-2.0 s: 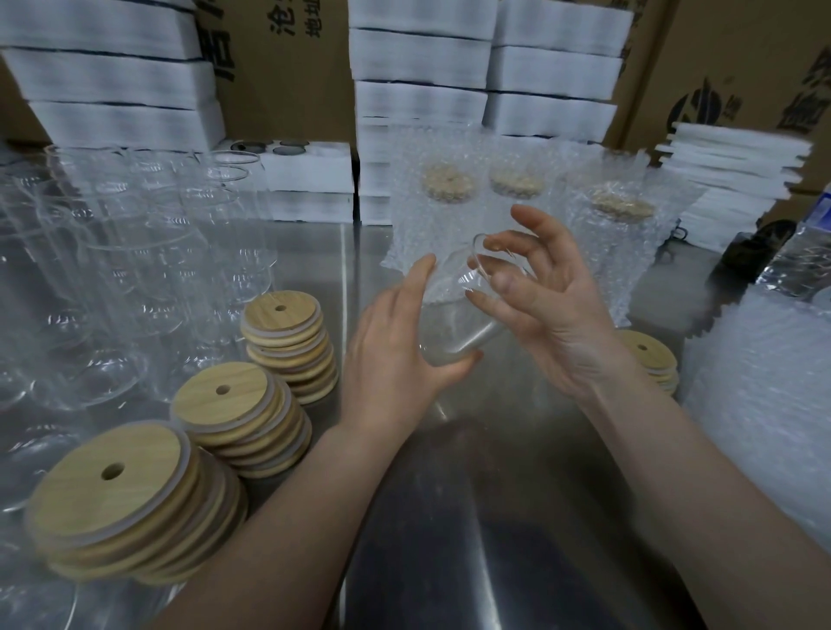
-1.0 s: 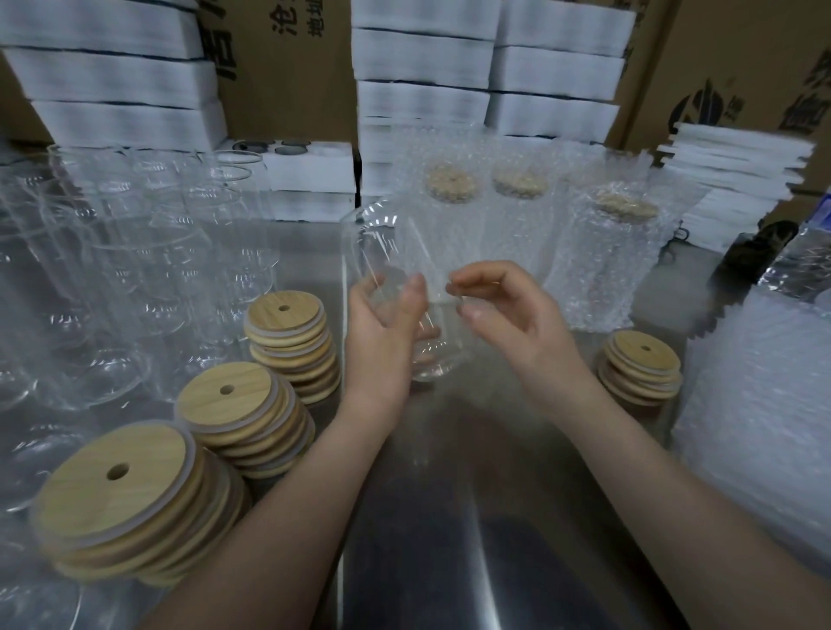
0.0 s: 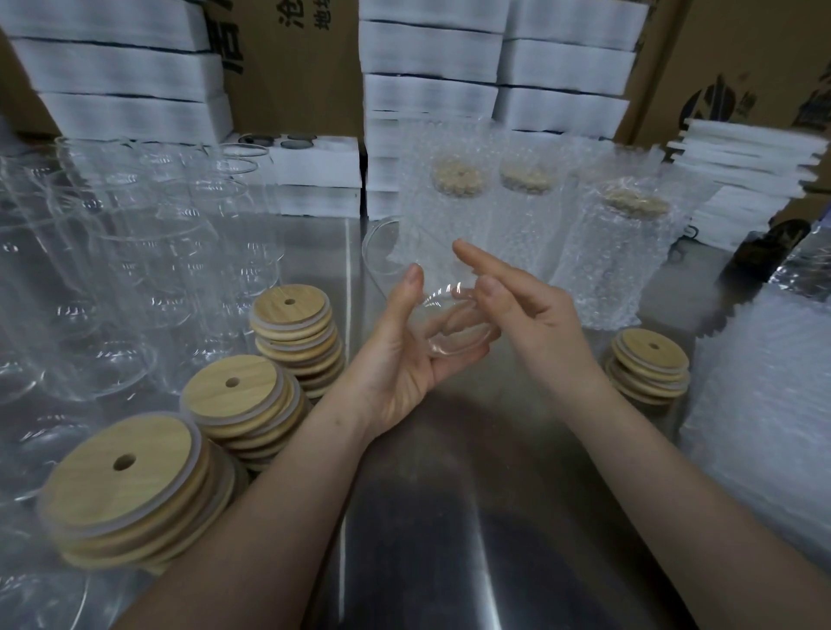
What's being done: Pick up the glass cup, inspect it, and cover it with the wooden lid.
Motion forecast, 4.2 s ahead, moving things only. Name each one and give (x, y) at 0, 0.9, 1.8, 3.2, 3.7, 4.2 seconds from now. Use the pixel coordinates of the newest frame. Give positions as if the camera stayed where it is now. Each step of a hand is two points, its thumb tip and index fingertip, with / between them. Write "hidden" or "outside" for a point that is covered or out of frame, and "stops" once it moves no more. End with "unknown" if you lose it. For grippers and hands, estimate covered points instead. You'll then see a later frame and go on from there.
clear glass cup: (428, 286) (448, 292) (436, 280) (426, 279) (418, 276) (418, 278)
round wooden lid: (653, 348) (653, 348) (653, 348) (569, 290) (535, 311) (512, 313)
left hand: (418, 263)/(478, 277) (403, 261)/(479, 289) (428, 266)/(453, 270) (462, 332)/(377, 268) (456, 328)/(353, 235) (456, 313)/(430, 240)
right hand: (477, 282)/(457, 247) (418, 356)/(473, 259) (512, 271)/(490, 261) (560, 287)/(550, 270) (493, 304)/(512, 283) (528, 274)/(495, 282)

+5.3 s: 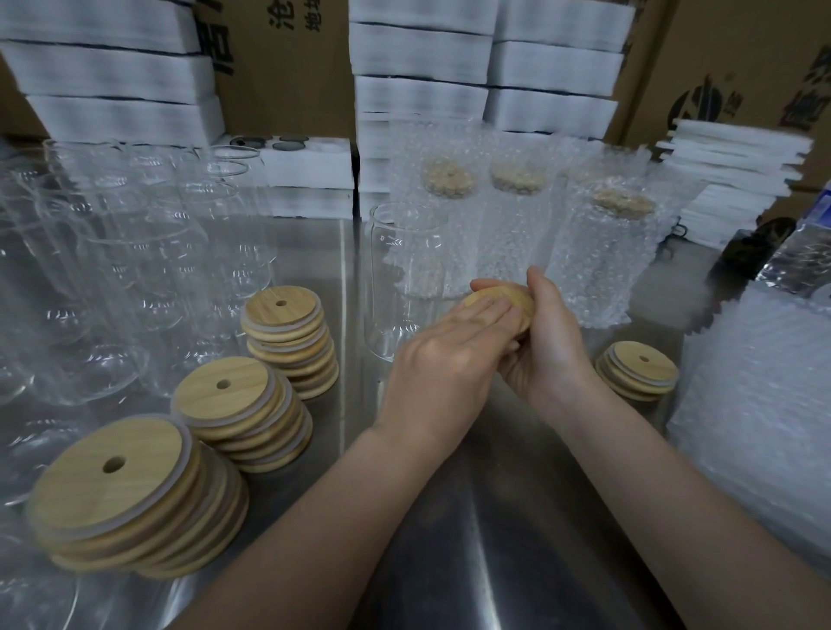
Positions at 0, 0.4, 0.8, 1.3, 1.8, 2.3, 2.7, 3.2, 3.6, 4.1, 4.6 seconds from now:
clear glass cup: (405, 282) (405, 282) (405, 282) (405, 282) (405, 282) (405, 282) (405, 282) (405, 282) (405, 282) (405, 282) (398, 266)
round wooden lid: (503, 307) (508, 306) (502, 310) (508, 314) (508, 314) (508, 315) (473, 294) (483, 299) (463, 295) (448, 305) (512, 287)
left hand: (492, 346)/(506, 317) (504, 335)/(487, 309) (509, 337)/(479, 271) (500, 340)/(499, 277) (486, 344)/(514, 305) (512, 335)/(495, 320) (455, 295)/(445, 281) (463, 309)/(451, 260) (459, 303)/(434, 254) (413, 273)/(425, 285) (431, 301)/(377, 241)
right hand: (527, 272)/(474, 291) (529, 272)/(483, 288) (520, 269)/(474, 290) (516, 264)/(465, 285) (518, 271)/(469, 296) (521, 273)/(478, 299) (476, 279)/(458, 288) (477, 272)/(471, 285) (478, 283)/(449, 268) (436, 348)/(435, 286) (498, 278)/(498, 274)

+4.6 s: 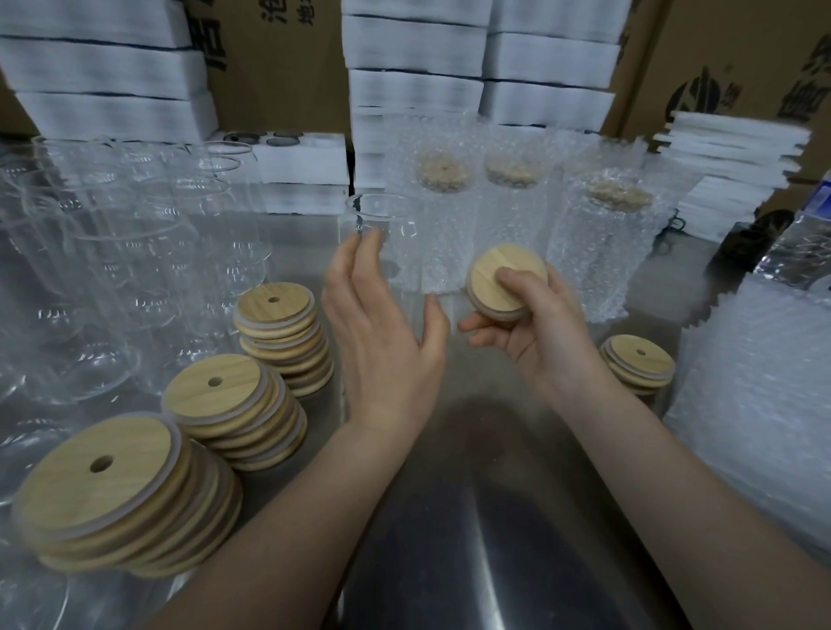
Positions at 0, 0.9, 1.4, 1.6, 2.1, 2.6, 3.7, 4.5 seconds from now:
clear glass cup: (390, 260) (405, 269) (458, 279) (463, 286) (464, 285) (464, 288) (461, 289) (408, 269)
round wooden lid: (506, 281) (523, 284) (542, 253) (531, 255) (526, 256) (520, 256) (515, 258) (419, 209)
left hand: (425, 296)/(370, 236) (441, 319)/(354, 248) (448, 337)/(405, 248) (448, 345)/(422, 251) (453, 345)/(425, 248) (459, 348)/(425, 252) (457, 348)/(424, 254) (447, 313)/(365, 262)
right hand: (493, 272)/(493, 268) (545, 249)/(507, 242) (541, 240)/(548, 198) (517, 252)/(531, 199) (508, 260)/(508, 211) (503, 264)/(501, 217) (498, 267)/(492, 220) (649, 267)/(667, 229)

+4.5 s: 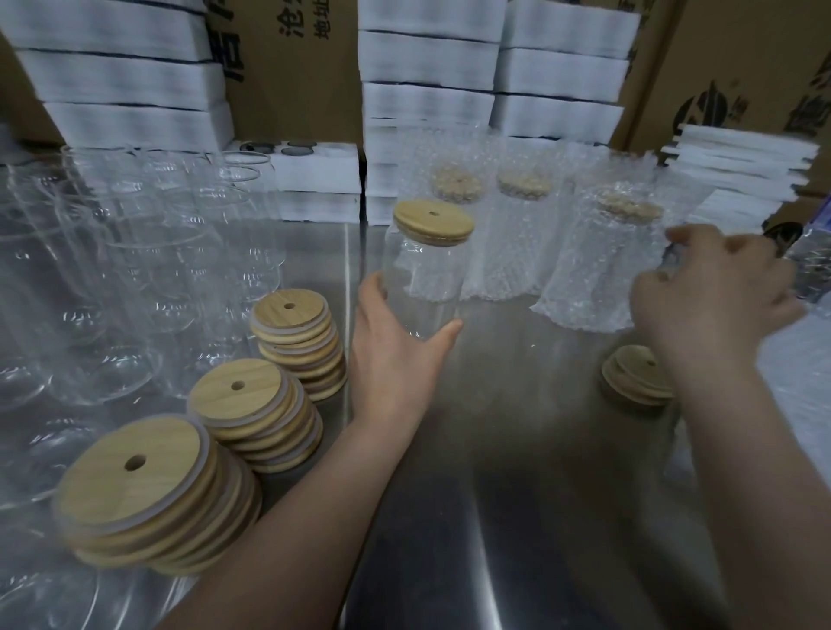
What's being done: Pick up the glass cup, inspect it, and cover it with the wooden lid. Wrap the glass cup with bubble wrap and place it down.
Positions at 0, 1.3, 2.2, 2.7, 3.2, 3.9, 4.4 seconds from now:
clear glass cup: (423, 278) (402, 290) stops
round wooden lid: (434, 220) (406, 217) stops
bubble wrap bag: (795, 370) (757, 255) (558, 325) (513, 334) (520, 326) (509, 347) (494, 342)
left hand: (460, 321)/(380, 271) (467, 321)/(458, 247) (552, 373)/(537, 324) (495, 342)/(497, 310) (487, 323)/(487, 321) (493, 331)/(472, 347) (477, 351)/(466, 336)
right hand: (660, 279)/(677, 241) (726, 273)/(742, 225) (573, 267)/(568, 241) (543, 279)/(531, 252) (464, 340)/(464, 301) (496, 377)/(457, 308) (509, 320)/(476, 300)

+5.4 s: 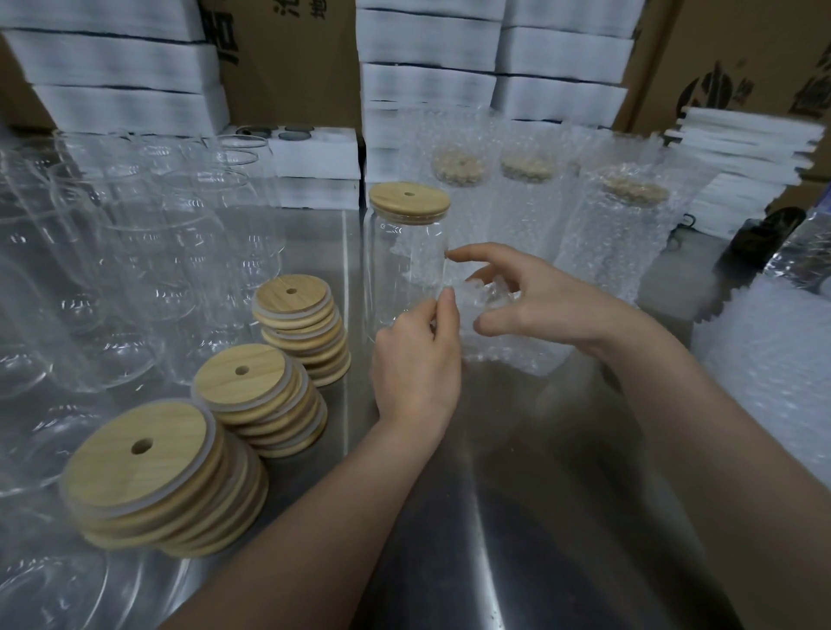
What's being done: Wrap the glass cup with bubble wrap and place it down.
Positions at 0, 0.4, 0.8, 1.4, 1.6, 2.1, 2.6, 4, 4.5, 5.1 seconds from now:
clear glass cup: (405, 274) (405, 274) (405, 274) (406, 266) (449, 208) (488, 244) (521, 249) (531, 254) (533, 256) (496, 259)
round wooden lid: (409, 200) (409, 200) (409, 200) (410, 193) (531, 138) (569, 184) (596, 172) (598, 174) (610, 181) (541, 189)
bubble wrap bag: (509, 325) (504, 313) (507, 311) (539, 332) (496, 337) (500, 341) (495, 330) (494, 322) (499, 327) (486, 342)
left hand: (446, 282)/(457, 330) (481, 294)/(472, 330) (469, 330)/(468, 324) (471, 328)/(465, 338) (475, 303)/(460, 352) (445, 281)/(448, 324) (423, 300)/(427, 313) (431, 276)/(441, 276) (485, 332)/(467, 239) (510, 307)/(430, 233)
right hand: (473, 322)/(443, 256) (529, 263)/(503, 254) (521, 239)/(502, 200) (380, 256)/(420, 176) (458, 184)/(530, 137) (549, 189)/(528, 206) (560, 196)/(581, 179) (539, 213)/(615, 168) (551, 208)/(621, 176) (488, 241)/(553, 184)

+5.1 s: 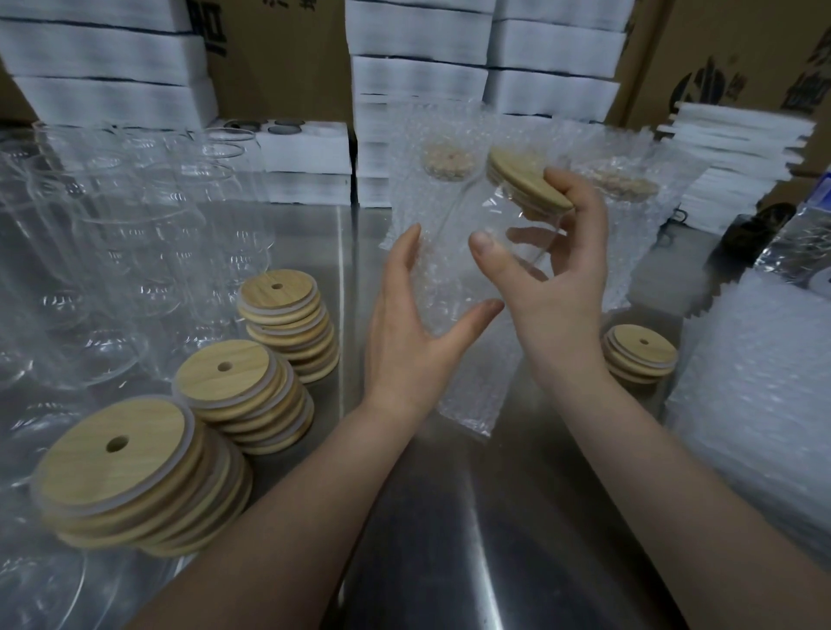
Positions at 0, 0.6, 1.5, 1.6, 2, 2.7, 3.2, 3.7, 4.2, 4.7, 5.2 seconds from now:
clear glass cup: (483, 253) (504, 252) (480, 249) (478, 253) (465, 275) (457, 298) (464, 301) (462, 305) stops
round wooden lid: (528, 182) (558, 163) (518, 161) (513, 164) (482, 196) (472, 214) (478, 215) (477, 221) (475, 222) (478, 221) (468, 219)
bubble wrap bag: (474, 338) (478, 317) (467, 298) (466, 300) (462, 298) (457, 295) (463, 288) stops
left hand: (497, 302)/(418, 227) (517, 348)/(432, 210) (509, 317)/(426, 244) (511, 315)/(434, 244) (496, 305)/(445, 242) (494, 296)/(430, 235) (459, 257)/(431, 229) (435, 188)/(446, 188) (418, 134)/(457, 156) (428, 205)/(428, 192) (399, 231)/(413, 215)
right hand: (474, 235)/(540, 177) (500, 216)/(577, 154) (471, 231)/(567, 128) (468, 234)/(563, 129) (447, 262)/(494, 180) (494, 231)/(513, 171) (520, 236)/(504, 202) (524, 217)/(522, 210) (523, 207)/(513, 197) (533, 212)/(536, 203) (534, 226)/(532, 208)

